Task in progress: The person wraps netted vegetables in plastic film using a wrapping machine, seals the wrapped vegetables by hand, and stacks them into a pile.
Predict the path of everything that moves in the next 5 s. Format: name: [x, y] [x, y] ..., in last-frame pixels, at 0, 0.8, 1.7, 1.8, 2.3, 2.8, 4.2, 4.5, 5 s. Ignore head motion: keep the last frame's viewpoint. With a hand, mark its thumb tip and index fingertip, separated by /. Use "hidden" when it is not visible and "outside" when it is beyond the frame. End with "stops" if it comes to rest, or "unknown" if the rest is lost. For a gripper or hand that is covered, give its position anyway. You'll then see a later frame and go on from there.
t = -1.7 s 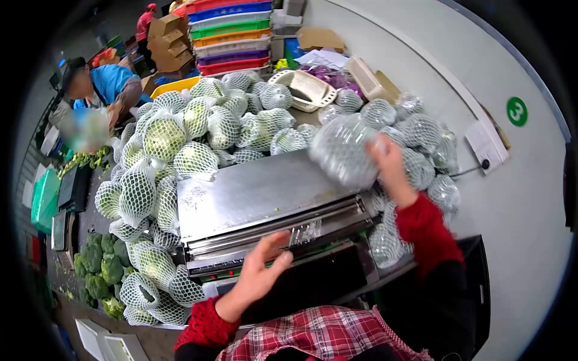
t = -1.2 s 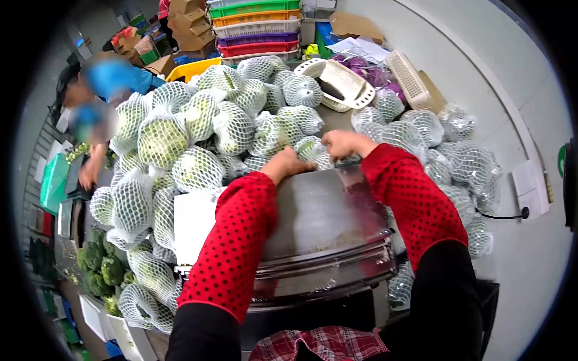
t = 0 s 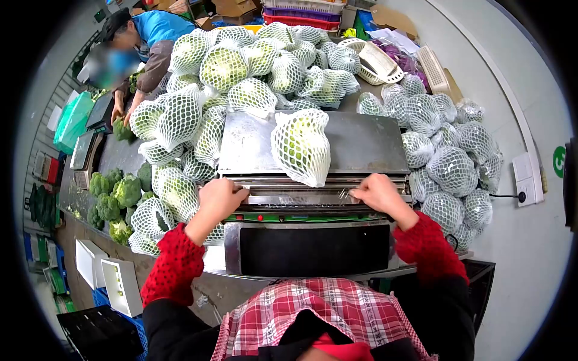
green vegetable in white foam net: [302, 146] [290, 139] [289, 249] [320, 258] [323, 261] [309, 268] [310, 341] [315, 294] [476, 202]
left hand: [243, 192]/[224, 198] [253, 141]/[273, 121] [215, 266]/[223, 280] [190, 273]/[200, 287] [283, 293]/[282, 290] [230, 273]/[238, 278] [334, 334]/[349, 309] [314, 310]/[326, 277] [339, 226]/[337, 216]
right hand: [352, 190]/[364, 195] [324, 125]/[309, 114] [348, 238]/[344, 243] [365, 240]/[360, 249] [369, 239]/[362, 246] [358, 248]/[350, 254] [303, 324]/[301, 305] [355, 289]/[340, 271] [492, 212]/[482, 206]

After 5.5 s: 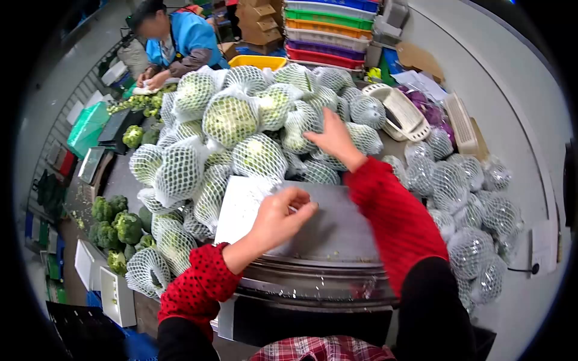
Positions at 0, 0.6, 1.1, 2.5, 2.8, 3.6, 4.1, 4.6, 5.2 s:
green vegetable in white foam net: [302, 127] [320, 195] [319, 228] [302, 332] outside outside [504, 298] [488, 315] [488, 315]
green vegetable in white foam net: [354, 142] [354, 142] [354, 142] [354, 142] [354, 142] [354, 142] [354, 142] [354, 142] [364, 166]
left hand: [313, 206]/[306, 199] [304, 218]/[284, 183] [251, 275]/[229, 278] [249, 347]/[256, 348] [221, 355]/outside outside [348, 359]/[351, 355] [314, 287]/[316, 281] [309, 219]/[305, 213]
right hand: [306, 134]/[323, 112] [341, 183]/[332, 176] [368, 291]/[382, 293] [351, 351]/[341, 348] [364, 357]/outside outside [512, 313]/[503, 307] [419, 192]/[425, 170] [370, 168]/[378, 157]

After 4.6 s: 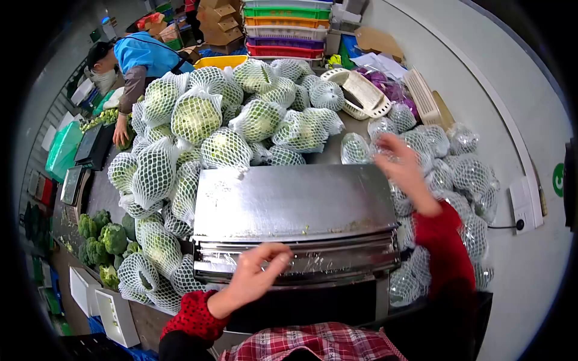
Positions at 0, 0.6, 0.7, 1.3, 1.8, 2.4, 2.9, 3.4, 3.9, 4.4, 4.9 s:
green vegetable in white foam net: [302, 132] [325, 145] [331, 137] [282, 212] [282, 212] [286, 196] [279, 317] [277, 316] [292, 336] outside [444, 192]
left hand: [286, 257]/[288, 252] [274, 196]/[270, 192] [285, 171]/[278, 164] [230, 242]/[221, 229] [195, 294]/[201, 310] [256, 198]/[268, 176] [229, 318]/[247, 315] [240, 330]/[242, 328] [261, 338]/[257, 338] [262, 357]/outside [320, 323]/[324, 308]
right hand: [376, 158]/[381, 138] [331, 146]/[338, 135] [341, 130]/[348, 124] [338, 209]/[345, 200] [397, 272]/[394, 288] [323, 200]/[306, 177] [358, 307]/[328, 312] [338, 298]/[327, 304] [322, 335]/[321, 338] [287, 341]/[279, 337] [472, 179]/[467, 174]

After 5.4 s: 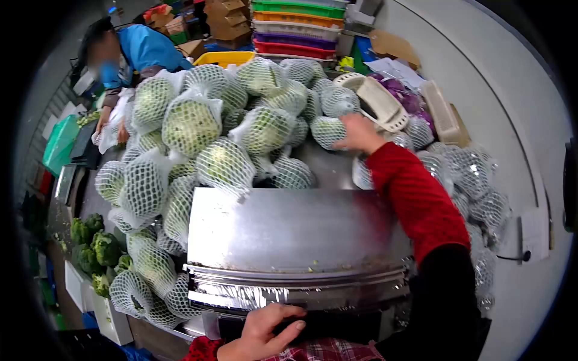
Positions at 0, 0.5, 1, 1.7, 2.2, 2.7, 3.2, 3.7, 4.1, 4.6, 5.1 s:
green vegetable in white foam net: [330, 133] [298, 169] [289, 226] [289, 226] [283, 294] [276, 333] [278, 360] outside [503, 285] [498, 283] [498, 283]
green vegetable in white foam net: [340, 101] [340, 101] [340, 101] [340, 101] [340, 101] [340, 101] [340, 101] [340, 101] [340, 101] [340, 101] [331, 128]
left hand: [302, 323]/[304, 313] [232, 212]/[211, 182] [222, 278]/[203, 280] [240, 214]/[241, 212] [241, 321]/[248, 299] [214, 355]/[237, 354] outside/[278, 360] outside outside/[345, 359] [301, 336]/[302, 325] [264, 240]/[255, 221]
right hand: [342, 142]/[346, 125] [331, 186]/[323, 170] [359, 285]/[369, 277] [338, 228]/[330, 217] [320, 318]/[321, 282] [332, 354]/[327, 350] [295, 355]/[297, 351] outside [507, 296]/[499, 290] [355, 141]/[366, 123] [335, 127]/[342, 109]

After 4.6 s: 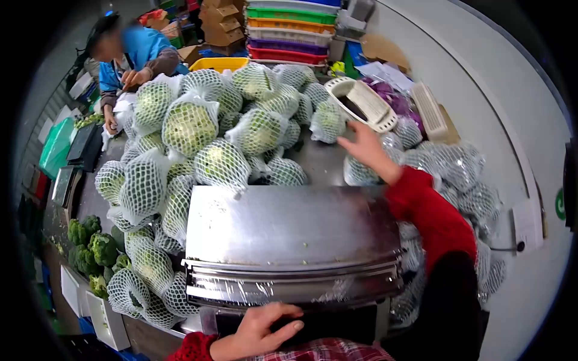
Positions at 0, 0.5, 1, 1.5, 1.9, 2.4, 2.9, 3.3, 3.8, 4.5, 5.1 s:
green vegetable in white foam net: [328, 122] [323, 129] [316, 156] [301, 140] [270, 224] [283, 211] [283, 211] [281, 217] [280, 334] [303, 356] outside
left hand: [298, 324]/[298, 313] [260, 231]/[251, 215] [299, 156]/[275, 148] [294, 121]/[294, 142] [256, 248]/[246, 233] [224, 284]/[215, 290] [240, 189]/[240, 193] [244, 235]/[255, 209] [243, 356]/[251, 347] outside outside
right hand: [344, 140]/[355, 123] [326, 127]/[332, 110] [311, 160]/[329, 144] [311, 159]/[313, 134] [308, 243]/[304, 242] [340, 281]/[352, 285] [333, 196]/[322, 193] [313, 216]/[314, 189] [326, 344]/[316, 341] [355, 351]/[351, 360] [357, 359]/outside

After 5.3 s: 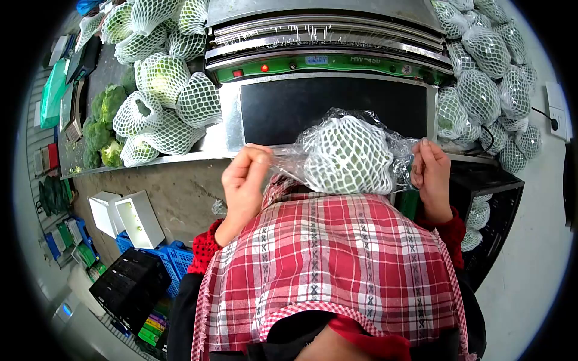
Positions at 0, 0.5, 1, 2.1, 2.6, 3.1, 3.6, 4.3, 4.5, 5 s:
green vegetable in white foam net: [349, 156] [331, 163] [326, 195] [548, 92] [542, 93] stops
large pale vegetable in white foam net: outside outside outside outside outside outside outside [321, 89] [316, 86] [322, 168]
left hand: [265, 156]/[268, 162] [305, 161]/[297, 160] [380, 149]/[403, 139] outside outside [247, 32]/[238, 46] outside [252, 89]/[273, 94] [250, 115]/[262, 116] [308, 158]/[310, 155]
right hand: [423, 138]/[413, 151] [355, 168]/[352, 172] [342, 139]/[335, 135] unknown

